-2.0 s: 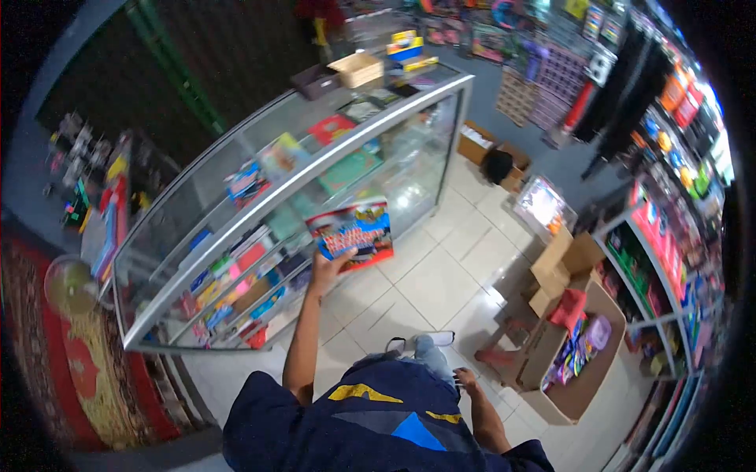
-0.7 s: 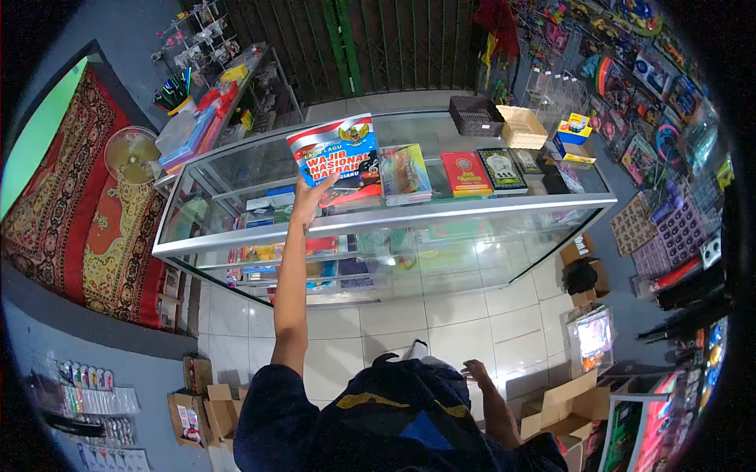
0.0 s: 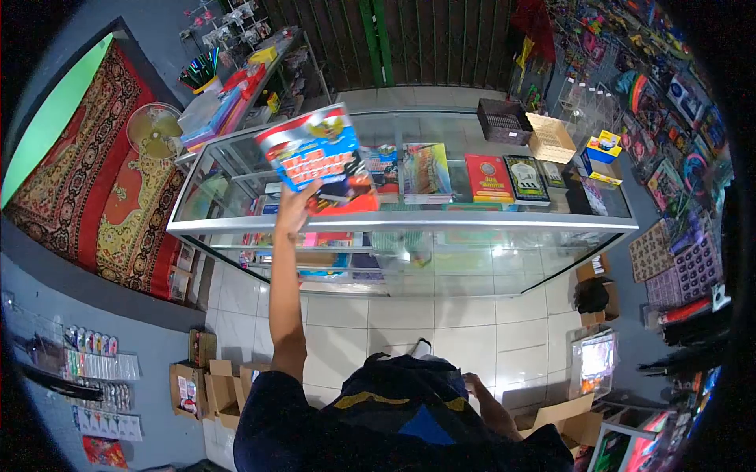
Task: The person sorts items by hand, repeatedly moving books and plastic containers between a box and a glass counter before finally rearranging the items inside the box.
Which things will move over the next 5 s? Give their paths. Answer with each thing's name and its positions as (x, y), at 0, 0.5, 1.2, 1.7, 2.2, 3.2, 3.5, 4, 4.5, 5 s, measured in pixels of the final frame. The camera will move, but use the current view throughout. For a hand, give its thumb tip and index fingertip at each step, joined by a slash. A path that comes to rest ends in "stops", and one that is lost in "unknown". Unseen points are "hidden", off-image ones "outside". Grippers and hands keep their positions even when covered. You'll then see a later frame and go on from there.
blue and red songbook: (319, 163) (325, 331) (335, 184) (363, 164) (370, 164) (375, 172) (376, 173) (381, 171) (381, 171) hidden
left hand: (318, 183)/(311, 164) (321, 338)/(319, 337) (331, 194)/(328, 185) (355, 168)/(342, 150) (366, 167)/(355, 151) (360, 164)/(358, 159) (359, 165)/(359, 162) (322, 231)/(319, 232) (393, 347)/(391, 348) (470, 380)/(468, 375)
right hand: (462, 373)/(457, 376) (459, 359)/(456, 359) (448, 335)/(444, 336) (429, 343)/(428, 342) (436, 332)/(438, 330) (432, 343)/(431, 345) (424, 359)/(426, 363) (431, 387)/(429, 387) (422, 444)/(420, 440) (371, 452)/(370, 448)

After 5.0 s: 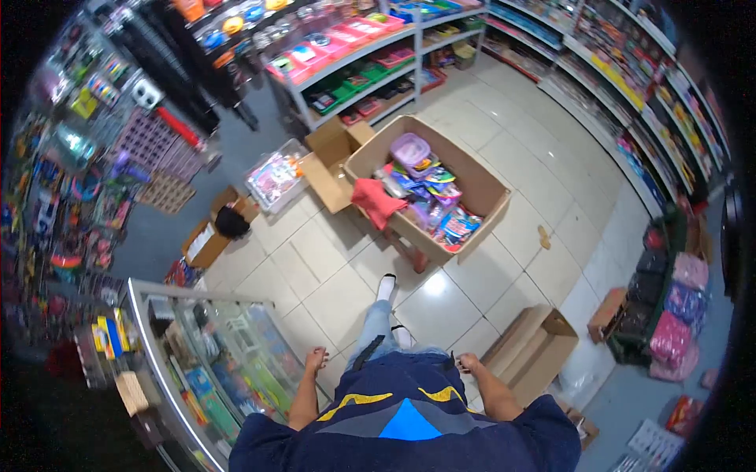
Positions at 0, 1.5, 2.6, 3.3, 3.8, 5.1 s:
pair of blue and red songbooks: (458, 228) (458, 228) (465, 217) (458, 202) (411, 152) outside
left hand: (324, 347)/(324, 348) (444, 236)/(439, 237) (450, 215)/(448, 216) (447, 208)/(441, 203) (408, 178)/(394, 160) outside
right hand: (457, 357)/(455, 358) (495, 307)/(492, 309) (481, 307)/(478, 310) (495, 290)/(493, 293) (485, 289)/(484, 292) (369, 344)/(371, 340)

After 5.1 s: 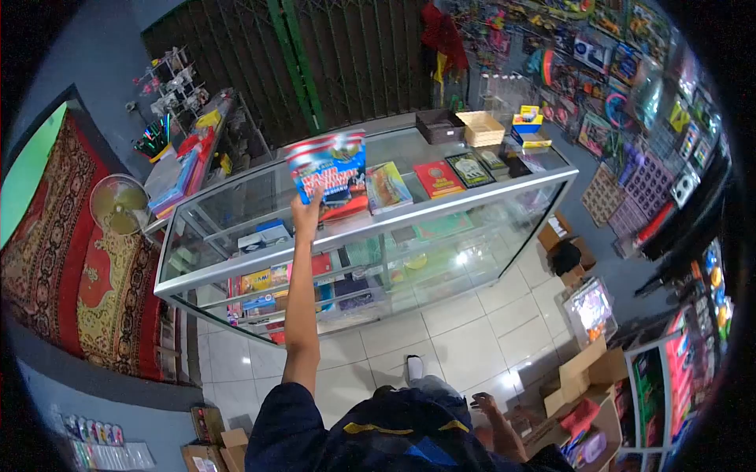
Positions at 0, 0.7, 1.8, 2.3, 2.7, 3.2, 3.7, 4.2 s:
pair of blue and red songbooks: (330, 173) (327, 175) (315, 321) (307, 226) (333, 194) (338, 193) (341, 197) (342, 201)
left hand: (321, 189)/(321, 188) (326, 178)/(319, 174) (310, 324)/(310, 322) (304, 233)/(301, 232) (313, 194)/(310, 198) (318, 193)/(316, 194) stops
right hand: (473, 396)/(472, 396) (466, 361)/(465, 362) (460, 340)/(457, 348) (445, 318)/(446, 319) (445, 358)/(448, 357) (442, 325)/(443, 327) (445, 335)/(445, 338) (440, 336)/(441, 340)

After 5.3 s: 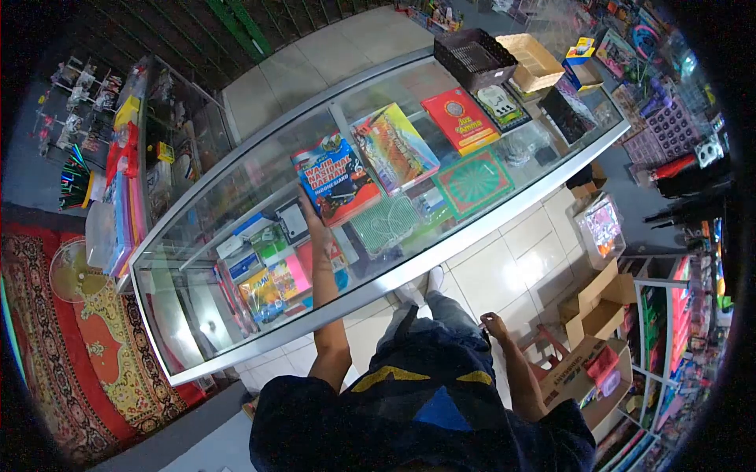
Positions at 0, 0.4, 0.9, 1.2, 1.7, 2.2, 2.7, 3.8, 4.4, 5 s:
stack of blue and red songbooks: hidden hidden hidden (554, 410) (554, 410) (554, 410) (554, 410) (544, 404) (594, 439) (634, 431)
left hand: (305, 201)/(307, 186) (313, 264)/(295, 250) (375, 322)/(369, 315) (427, 334)/(427, 329) (532, 338)/(529, 335) (599, 413)/(600, 417) (557, 405)/(551, 404) (540, 396)/(538, 396) (595, 430)/(598, 426) (623, 419)/(634, 418)
right hand: (481, 317)/(481, 319) (484, 349)/(483, 350) (503, 364)/(500, 362) (494, 398)/(491, 397) (454, 422)/(450, 418) (501, 425)/(500, 422) (487, 415)/(482, 409) (499, 423)/(494, 419) (499, 425)/(495, 420) (525, 443)/(522, 443)

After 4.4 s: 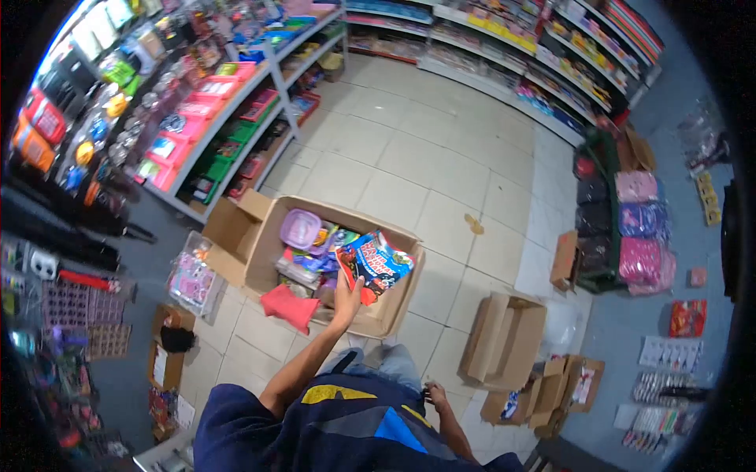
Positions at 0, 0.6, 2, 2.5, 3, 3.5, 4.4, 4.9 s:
stack of blue and red songbooks: (374, 264) (297, 315) hidden hidden outside hidden outside outside
left hand: (361, 275)/(354, 268) (300, 358)/(280, 358) unknown
right hand: (427, 382)/(425, 385) (437, 321)/(438, 323) unknown

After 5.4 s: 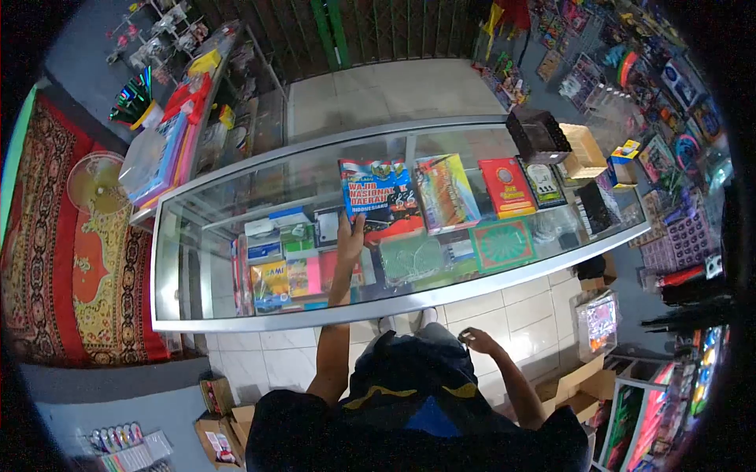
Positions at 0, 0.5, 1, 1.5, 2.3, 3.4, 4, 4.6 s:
stack of blue and red songbooks: (380, 199) (390, 197) (393, 199) (392, 198) (397, 200) (397, 200) hidden hidden
left hand: (361, 216)/(358, 211) (376, 204)/(367, 203) (395, 226)/(367, 201) (401, 236)/(371, 194) (375, 328)/(370, 311) (433, 380)/(432, 373) (540, 381)/(536, 376) (593, 444)/(595, 443)
right hand: (461, 340)/(461, 335) (478, 359)/(477, 361) (481, 347)/(481, 350) (476, 348)/(476, 352) (454, 399)/(454, 401) (458, 454)/(455, 452) (468, 456)/(464, 454) outside

